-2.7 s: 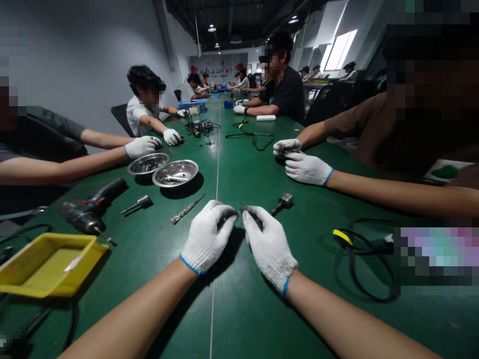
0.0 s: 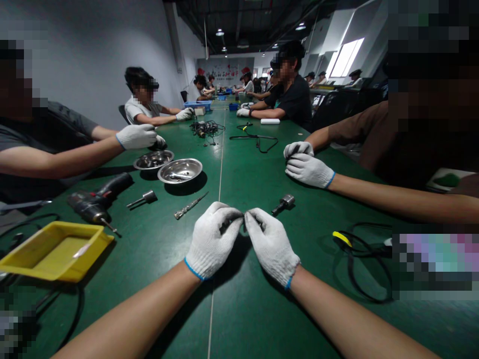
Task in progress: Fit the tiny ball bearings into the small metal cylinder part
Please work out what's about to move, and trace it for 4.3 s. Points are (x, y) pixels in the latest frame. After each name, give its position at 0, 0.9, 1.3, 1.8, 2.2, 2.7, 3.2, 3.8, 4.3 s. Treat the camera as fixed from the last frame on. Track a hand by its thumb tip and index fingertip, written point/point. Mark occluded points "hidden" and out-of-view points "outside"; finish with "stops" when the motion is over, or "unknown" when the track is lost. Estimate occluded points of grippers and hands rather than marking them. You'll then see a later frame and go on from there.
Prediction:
small metal cylinder part: hidden hidden hidden (256, 225) (257, 220) (248, 216) (249, 219) stops
left hand: (238, 218)/(242, 219) (239, 219)/(242, 218) (239, 220)/(242, 219) (240, 220)/(243, 221) (240, 220)/(243, 223) (230, 212)/(233, 216) (239, 218)/(240, 223) stops
right hand: (244, 213)/(245, 229) (244, 214)/(240, 221) (244, 213)/(242, 224) (273, 207)/(243, 205) (261, 215)/(248, 202) (241, 219)/(249, 195) (239, 226)/(247, 199) (237, 229)/(242, 201) (238, 228)/(240, 203)

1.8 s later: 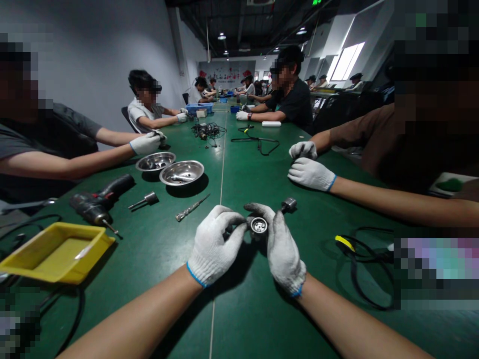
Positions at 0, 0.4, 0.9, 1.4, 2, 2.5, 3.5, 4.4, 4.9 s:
small metal cylinder part: (258, 227) (259, 223) (250, 218) (251, 221) (249, 224) (249, 224) (249, 227) (247, 227) (251, 226)
left hand: (242, 223)/(245, 224) (242, 222)/(245, 226) (232, 214)/(235, 219) (241, 221)/(242, 225) (239, 221)/(242, 227) (239, 223)/(240, 230) (241, 225)/(242, 231) (245, 226)/(240, 225) (241, 224)/(247, 225)
right hand: (275, 210)/(245, 207) (263, 217)/(250, 204) (242, 222)/(251, 198) (241, 229)/(249, 201) (239, 232)/(244, 203) (240, 231)/(242, 205) (242, 231)/(240, 209) (238, 232)/(246, 208) (241, 231)/(246, 208)

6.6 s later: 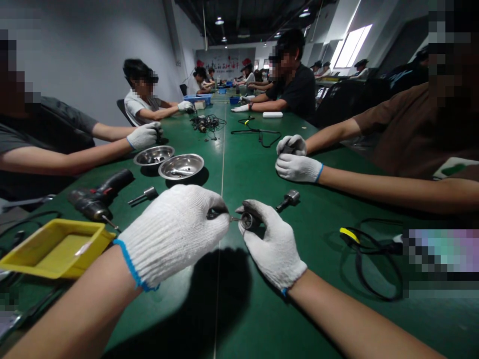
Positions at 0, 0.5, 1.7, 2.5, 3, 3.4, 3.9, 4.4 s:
small metal cylinder part: (249, 220) (253, 215) (256, 227) (256, 227) (256, 227) (256, 227) (256, 227) (267, 226)
small silver screwdriver: (226, 218) (222, 208) (223, 210) hidden hidden hidden (206, 210) (206, 210)
left hand: (224, 216)/(220, 227) (224, 207)/(222, 215) (223, 207)/(221, 216) (230, 206)/(231, 204) (244, 213)/(250, 213) (245, 213)/(251, 215) (244, 213)/(250, 215) (252, 220)/(260, 222)
right hand: (246, 224)/(242, 205) (243, 219)/(243, 203) (246, 211)/(246, 215) (251, 209)/(247, 223) (250, 210)/(251, 229) (250, 211)/(251, 230) (251, 210)/(253, 230) (285, 203)/(250, 201)

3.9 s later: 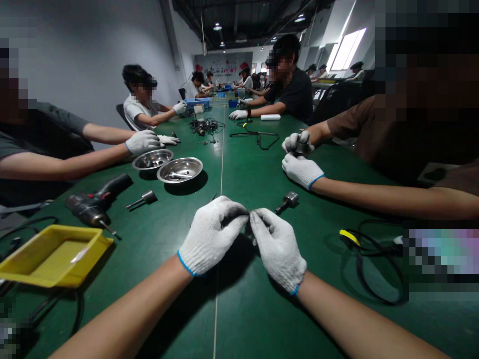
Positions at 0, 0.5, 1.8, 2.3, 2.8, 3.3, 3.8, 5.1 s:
small metal cylinder part: (253, 235) (264, 229) (256, 226) stops
left hand: (243, 216)/(249, 218) (250, 223)/(258, 225) (250, 222)/(253, 229) (251, 221)/(253, 232) (249, 222)/(250, 229) (249, 228)/(248, 232) (247, 235)/(252, 230) (249, 239)/(258, 226)
right hand: (250, 213)/(252, 233) (284, 206)/(249, 204) (269, 217)/(245, 199) (266, 216)/(248, 195) (265, 216)/(249, 194) (271, 212)/(253, 191) (272, 208)/(252, 194) (269, 213)/(251, 196)

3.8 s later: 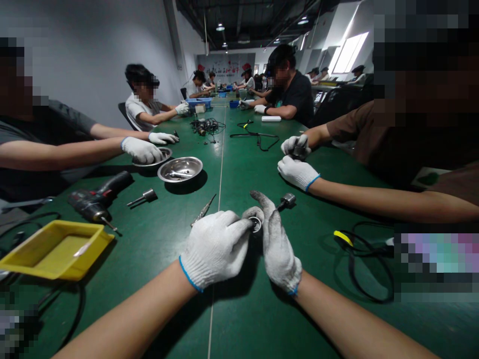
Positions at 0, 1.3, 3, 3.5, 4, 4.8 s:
left hand: (245, 233)/(249, 229) (246, 237)/(255, 225) (249, 240)/(259, 228) (248, 241)/(259, 234) (247, 239)/(255, 235) (252, 241)/(258, 230)

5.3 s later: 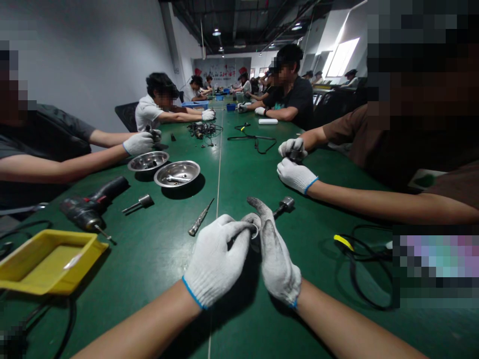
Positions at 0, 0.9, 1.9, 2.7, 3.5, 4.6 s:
small metal cylinder part: (253, 232) (248, 245) (248, 245) (248, 245) (248, 245) (256, 239)
left hand: (244, 230)/(254, 234) (241, 220)/(246, 222) (240, 224)/(241, 226) (238, 225)/(241, 223) (236, 226)/(241, 222) (247, 235)/(255, 241)
right hand: (261, 218)/(248, 200) (242, 216)/(241, 233) (241, 216)/(247, 237) (241, 218)/(233, 231) (240, 219)/(240, 238) (272, 214)/(240, 219)

